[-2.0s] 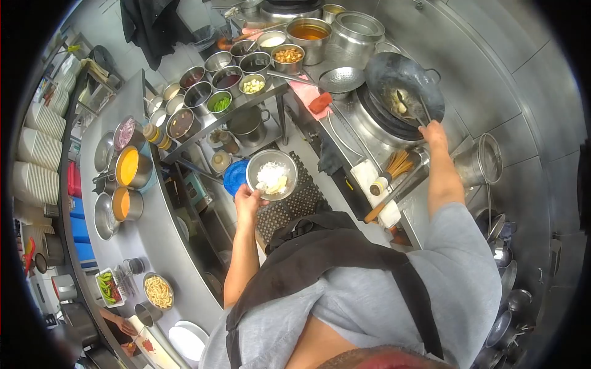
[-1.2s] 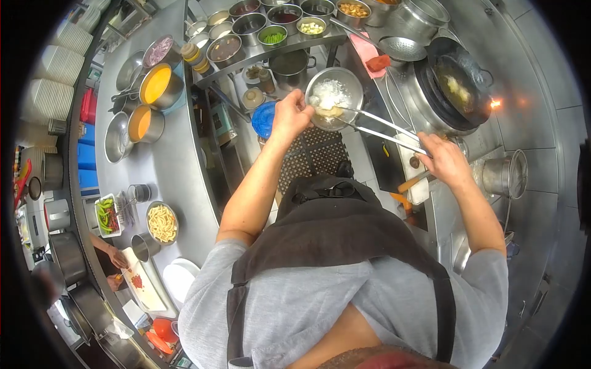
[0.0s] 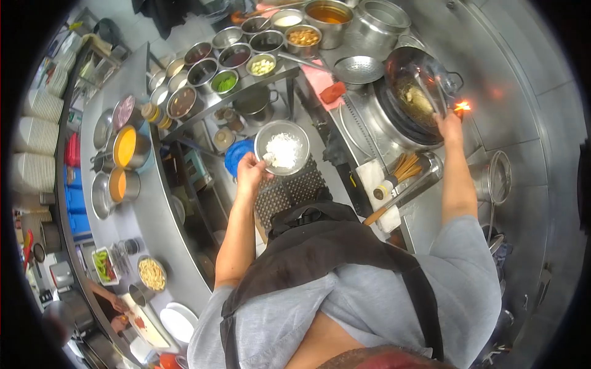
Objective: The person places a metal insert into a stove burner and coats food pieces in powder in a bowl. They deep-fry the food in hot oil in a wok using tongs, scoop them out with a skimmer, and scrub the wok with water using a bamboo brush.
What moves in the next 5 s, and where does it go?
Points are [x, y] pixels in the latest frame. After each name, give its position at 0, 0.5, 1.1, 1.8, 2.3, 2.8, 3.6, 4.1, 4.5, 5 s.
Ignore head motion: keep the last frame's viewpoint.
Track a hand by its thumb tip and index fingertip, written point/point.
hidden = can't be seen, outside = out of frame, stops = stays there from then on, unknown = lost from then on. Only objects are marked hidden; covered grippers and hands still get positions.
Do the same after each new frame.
small steel mixing bowl: [282, 148] [248, 155] [252, 159] [333, 130] [285, 118] [274, 129] [305, 117] [265, 122] [232, 153] [218, 166]
long metal tongs: [432, 95] [295, 157] [306, 159] [434, 97] [393, 107] [330, 141] [442, 84] [323, 133] [278, 156] [263, 167]
left hand: [268, 159]/[265, 157] [233, 173]/[228, 174] [238, 174]/[235, 174] [316, 138]/[315, 133] [269, 134]/[265, 136] [257, 146]/[253, 148] [290, 128]/[287, 126] [250, 140]/[245, 143] [220, 170]/[215, 173] [207, 184]/[203, 190]
right hand: [437, 112]/[446, 109] [334, 178]/[335, 154] [345, 191]/[349, 166] [448, 121]/[454, 114] [419, 138]/[426, 116] [376, 165]/[375, 143] [445, 101]/[453, 99] [363, 153]/[363, 130] [317, 166]/[315, 142] [302, 175]/[297, 153]

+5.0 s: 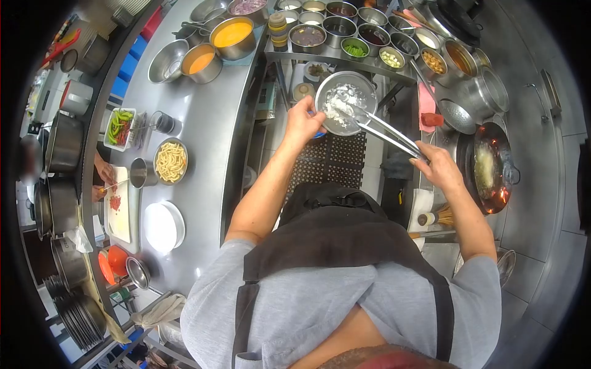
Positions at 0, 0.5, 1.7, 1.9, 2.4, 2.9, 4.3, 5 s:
small steel mixing bowl: [346, 103] [384, 112] [230, 217] [228, 250] [220, 288] [194, 292] [135, 265] [135, 270]
long metal tongs: [386, 132] [482, 150] hidden hidden hidden hidden hidden [290, 238]
left hand: [323, 111]/[315, 113] [374, 117]/[371, 114] [223, 243]/[222, 248] [228, 276]/[227, 280] [229, 311]/[229, 313] [205, 314]/[205, 317] [147, 289]/[148, 284] [159, 311]/[158, 309]
right hand: [415, 160]/[419, 141] [487, 187]/[494, 179] [346, 180]/[355, 173] [344, 185]/[352, 177] [351, 204]/[359, 198] [363, 195]/[372, 190] [321, 260]/[333, 255] [306, 250]/[317, 240]

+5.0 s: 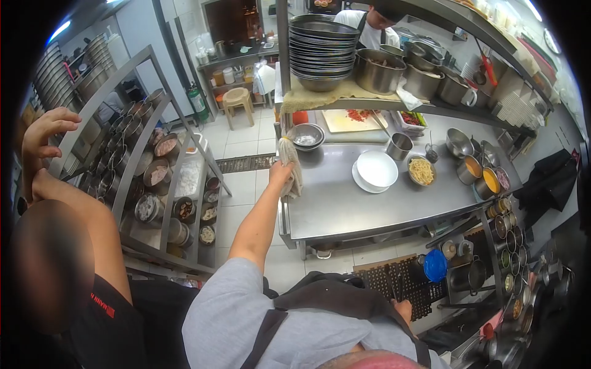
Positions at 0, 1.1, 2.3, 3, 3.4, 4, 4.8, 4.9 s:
long metal tongs: [396, 283] [379, 287] [378, 299] [386, 313] [371, 280] [390, 305] [430, 294] [434, 292]
left hand: [293, 163]/[287, 162] [326, 245]/[332, 223] [356, 141]/[344, 120] [325, 251]/[322, 235] [280, 274]/[275, 272] [299, 281]/[295, 282] [388, 263]/[386, 256] [391, 267]/[389, 260]
right hand: [393, 299]/[401, 304] [384, 301]/[392, 305] [382, 311]/[390, 315] [385, 323]/[390, 327] [378, 291]/[385, 292] [397, 314]/[401, 315] [420, 330]/[423, 327] [427, 322]/[429, 319]

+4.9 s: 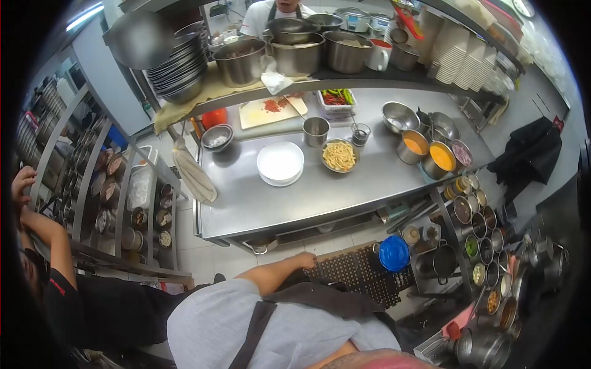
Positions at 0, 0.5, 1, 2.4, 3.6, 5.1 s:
long metal tongs: [371, 291] [398, 281] [396, 304] outside outside outside
perforated steel ladle: hidden hidden hidden [467, 363] [476, 345] [471, 344]
left hand: [314, 264]/[315, 256] [289, 245]/[289, 244] [300, 252]/[299, 253] [427, 337]/[425, 336] [470, 316]/[472, 309] [443, 354]/[446, 357]
right hand: [372, 321]/[376, 318] [390, 292]/[393, 300] [386, 311]/[387, 320] outside outside outside

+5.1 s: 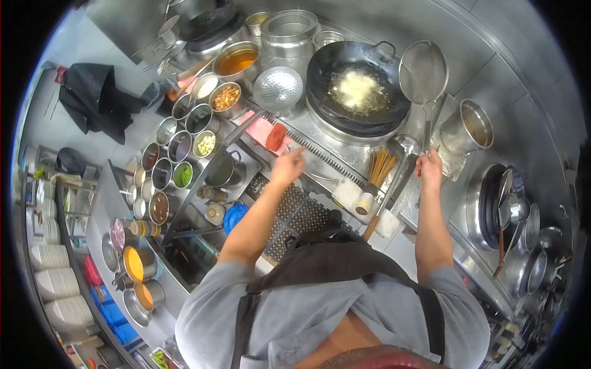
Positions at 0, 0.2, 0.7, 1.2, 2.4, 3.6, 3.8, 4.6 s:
wire mesh skimmer: [424, 73] [396, 81] [347, 61] [369, 91] [363, 73] [365, 61] [395, 64] [411, 67]
powder-coated food pieces: [356, 90] [356, 90] [329, 82] [352, 97] [345, 102] [348, 97] stops
left hand: [301, 160]/[302, 147] [245, 215]/[242, 206] [271, 285]/[269, 280] [273, 300]/[274, 297] [274, 298]/[275, 295] [269, 287]/[269, 284] [275, 292]/[276, 292] [259, 256]/[261, 256]
right hand: [422, 151]/[427, 141] [403, 142]/[406, 133] [377, 137]/[374, 128] [410, 169]/[408, 155] [388, 152]/[383, 143] [387, 144]/[384, 134] [411, 150]/[411, 139] [420, 138]/[419, 129]

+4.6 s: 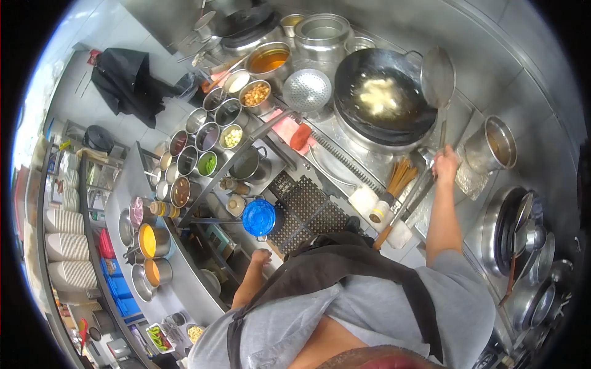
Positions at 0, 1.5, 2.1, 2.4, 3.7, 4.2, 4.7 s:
wire mesh skimmer: [438, 77] [365, 89] [384, 96] [363, 90] [452, 62] [470, 90] [439, 88]
left hand: [271, 250]/[272, 251] [253, 235]/[254, 232] [262, 237]/[263, 235] [252, 234]/[254, 233] [256, 235]/[258, 236] [253, 228]/[255, 230] [250, 229]/[252, 231]
right hand: [440, 151]/[440, 142] [394, 162]/[397, 151] [396, 165]/[395, 161] [379, 160]/[380, 155] [438, 127]/[436, 127] [459, 143]/[462, 138] [400, 138]/[400, 140]

